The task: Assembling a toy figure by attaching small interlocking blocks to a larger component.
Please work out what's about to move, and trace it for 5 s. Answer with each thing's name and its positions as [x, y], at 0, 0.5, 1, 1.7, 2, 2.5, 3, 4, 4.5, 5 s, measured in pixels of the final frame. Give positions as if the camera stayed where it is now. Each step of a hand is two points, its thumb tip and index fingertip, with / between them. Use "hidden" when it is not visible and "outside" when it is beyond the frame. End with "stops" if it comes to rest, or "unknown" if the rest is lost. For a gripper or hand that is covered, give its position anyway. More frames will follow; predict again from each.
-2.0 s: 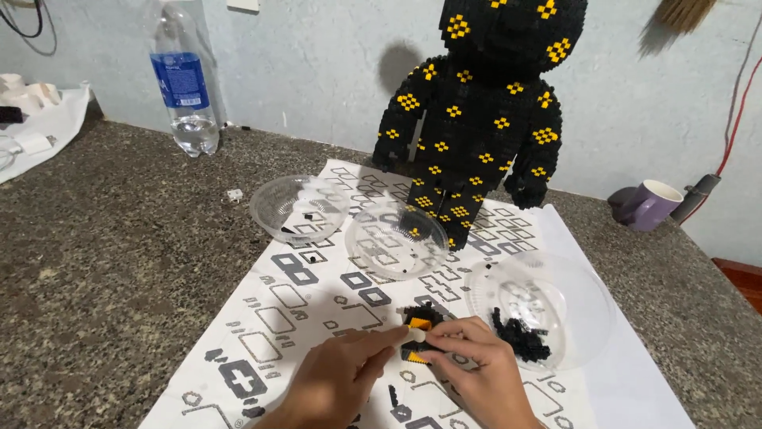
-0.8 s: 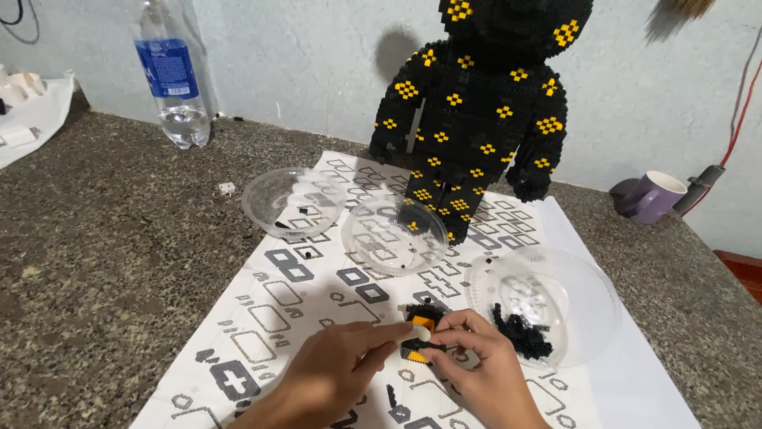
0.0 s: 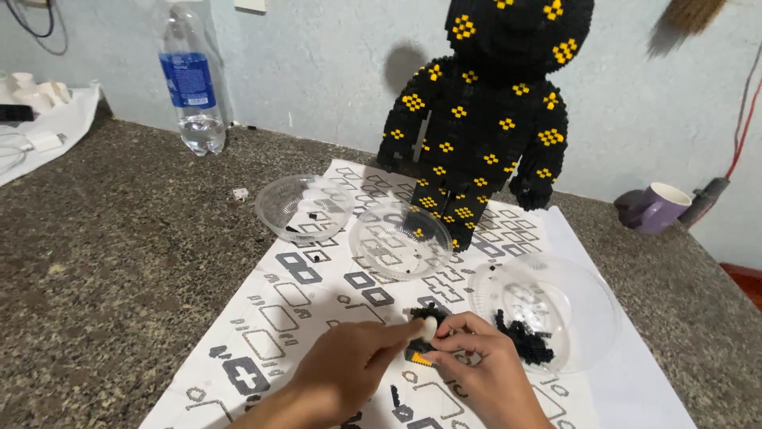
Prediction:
small white-headed hammer with thin handle: [426, 329] [420, 334] [419, 332] [421, 333] [422, 319] [423, 325] [385, 329] [314, 337] stops
left hand: [402, 341]/[423, 322] [397, 353]/[417, 325] [393, 359]/[418, 318] [385, 382]/[423, 318] [398, 352]/[420, 308] [397, 355]/[421, 310] [353, 318]/[361, 317] [413, 342]/[428, 346] [417, 342]/[424, 337] [419, 347]/[420, 345]
right hand: [426, 356]/[428, 360] [425, 355]/[426, 358] [426, 355]/[428, 360] [425, 353]/[429, 358] [426, 356]/[431, 362] [427, 356]/[428, 354] [430, 356]/[427, 343] stops

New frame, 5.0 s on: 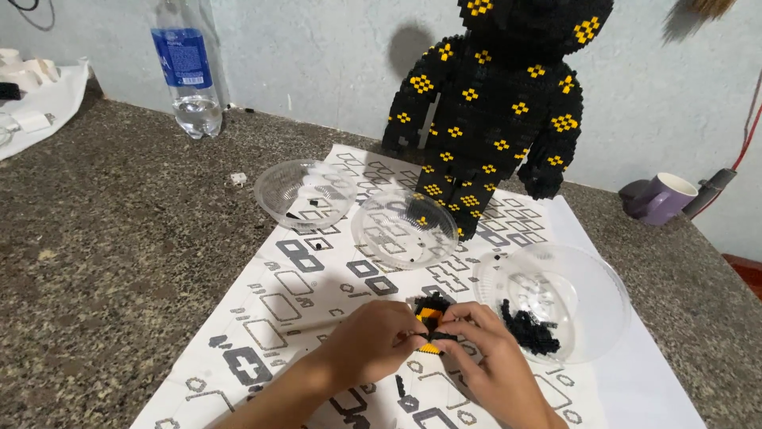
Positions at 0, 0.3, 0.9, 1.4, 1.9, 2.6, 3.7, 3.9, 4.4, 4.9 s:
small white-headed hammer with thin handle: [316, 327] [316, 327] [316, 327] [316, 327] [316, 327] [316, 327] [316, 327] [316, 327] [350, 318] [421, 321]
black U-shaped block frame: [435, 304] [434, 304] [436, 303] [459, 289] [457, 294] [445, 299] [458, 298] [463, 301] [457, 300] [457, 300]
left hand: [424, 337]/[425, 335] [422, 336]/[407, 352] [418, 335]/[399, 351] [417, 339]/[387, 336] [425, 340]/[427, 343] [426, 340]/[431, 348] [427, 342]/[419, 350] [423, 347]/[431, 327] [341, 336]/[337, 314] [408, 327]/[404, 335]
right hand: [436, 342]/[429, 336] [437, 342]/[430, 335] [438, 340]/[431, 334] [465, 320]/[457, 310] [455, 321]/[448, 314] [447, 332]/[441, 322] [462, 324]/[457, 313] [466, 325]/[459, 312] [430, 341]/[430, 305] [421, 348]/[427, 309]

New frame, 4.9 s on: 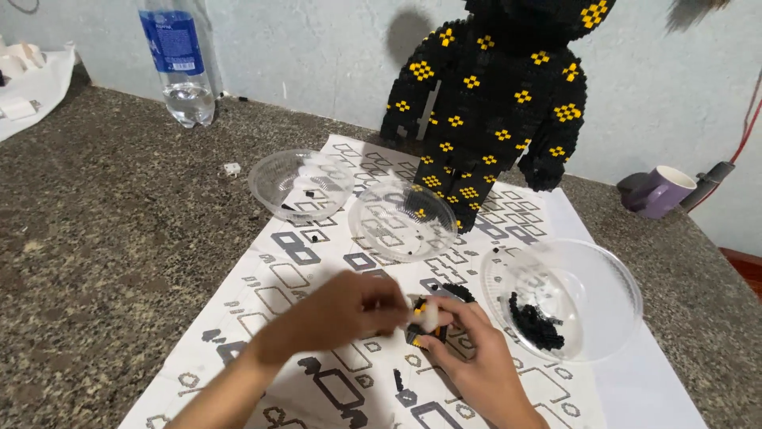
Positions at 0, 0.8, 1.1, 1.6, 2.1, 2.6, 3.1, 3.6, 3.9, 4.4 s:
small white-headed hammer with thin handle: [423, 315] [369, 282] [379, 289] [321, 298] stops
black U-shaped block frame: [457, 293] [458, 295] [464, 284] [436, 316] [441, 316] [447, 294] [437, 299] stops
left hand: [408, 321]/[404, 328] [367, 284]/[363, 289] [374, 282]/[376, 290] [431, 326]/[452, 309] [433, 331]/[449, 322] [419, 293]/[423, 268] [409, 294]/[423, 286] [403, 293]/[419, 288] stops
right hand: [421, 341]/[427, 301] [465, 323]/[461, 293] [470, 319]/[471, 284] [448, 330]/[461, 288] [445, 345]/[468, 299] [451, 332]/[458, 294] [438, 342]/[441, 298] stops

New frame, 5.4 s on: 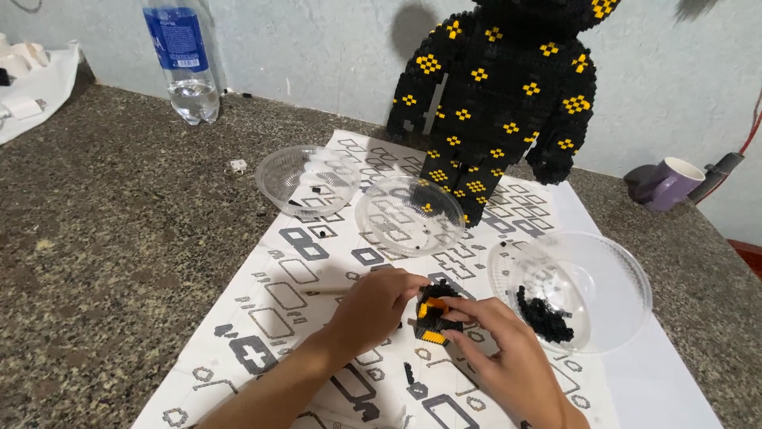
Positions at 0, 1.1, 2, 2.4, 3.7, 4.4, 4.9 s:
left hand: [409, 287]/[425, 283] [413, 290]/[424, 283] [412, 286]/[424, 281] [409, 288]/[423, 283] [406, 288]/[424, 282] [427, 292]/[429, 292] [431, 328]/[438, 306]

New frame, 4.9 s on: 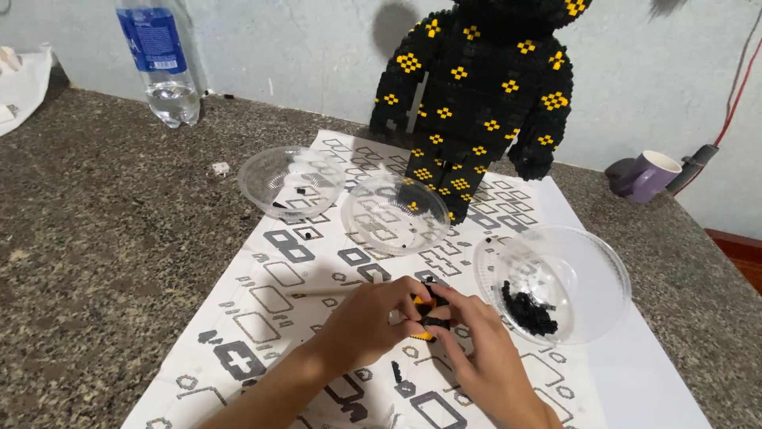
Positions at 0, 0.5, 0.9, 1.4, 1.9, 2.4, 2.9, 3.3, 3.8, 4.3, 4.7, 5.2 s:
black and yellow block assembly: [424, 319] [430, 321] [434, 314] [439, 300] [437, 298] [436, 298] [430, 293] [429, 285] [429, 285] [435, 295] stops
black U-shaped block frame: [437, 294] [468, 283] [462, 281] stops
left hand: [416, 328]/[423, 306] [417, 323]/[428, 314] [419, 322]/[429, 317] [425, 321]/[430, 313] [425, 322]/[430, 320] [419, 321]/[423, 290] [429, 311]/[427, 283] [435, 323]/[446, 306] [431, 314]/[433, 313] [419, 319]/[408, 327] [420, 324]/[414, 324] [421, 327]/[411, 328]
right hand: [432, 330]/[432, 288] [458, 307]/[451, 292] [552, 322]/[538, 315] [533, 333]/[524, 322] [541, 327]/[524, 312] [529, 327]/[514, 307] [493, 311]/[499, 276] [440, 320]/[451, 271] [437, 318]/[447, 267] [422, 330]/[428, 309] [417, 331]/[423, 333] [416, 331]/[424, 332]

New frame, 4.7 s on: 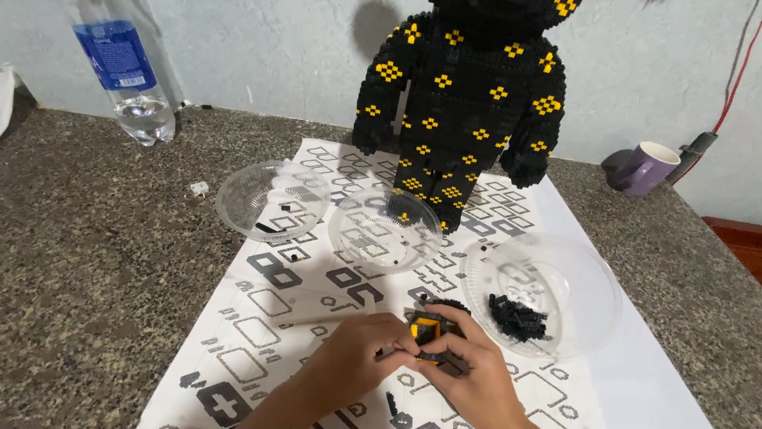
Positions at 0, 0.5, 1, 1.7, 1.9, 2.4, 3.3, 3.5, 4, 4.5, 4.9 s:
small white-headed hammer with thin handle: [316, 321] [316, 321] [316, 321] [316, 321] [316, 321] [365, 312] [413, 340] [413, 335] [414, 316] [377, 309] [318, 317]
black U-shaped block frame: [451, 305] [451, 305] [451, 305] [451, 305] [451, 305] [451, 305] [451, 305] [451, 305] [451, 305] [457, 318] [466, 311]
left hand: [414, 356]/[408, 357] [415, 360]/[404, 362] [413, 360]/[407, 359] [396, 352]/[407, 365] [397, 351]/[405, 362] [363, 317]/[354, 307] [395, 343]/[410, 340] [395, 342]/[408, 330] [400, 323]/[406, 309] [366, 309]/[367, 305] [414, 366]/[414, 319]
right hand: [411, 361]/[418, 363] [410, 364]/[418, 364] [412, 364]/[418, 362] [412, 362]/[413, 361] [412, 360]/[414, 357] [415, 356]/[420, 324] [413, 355]/[420, 308] [411, 357]/[419, 310] [421, 366]/[437, 294] [455, 344]/[461, 297] [461, 335]/[473, 283]

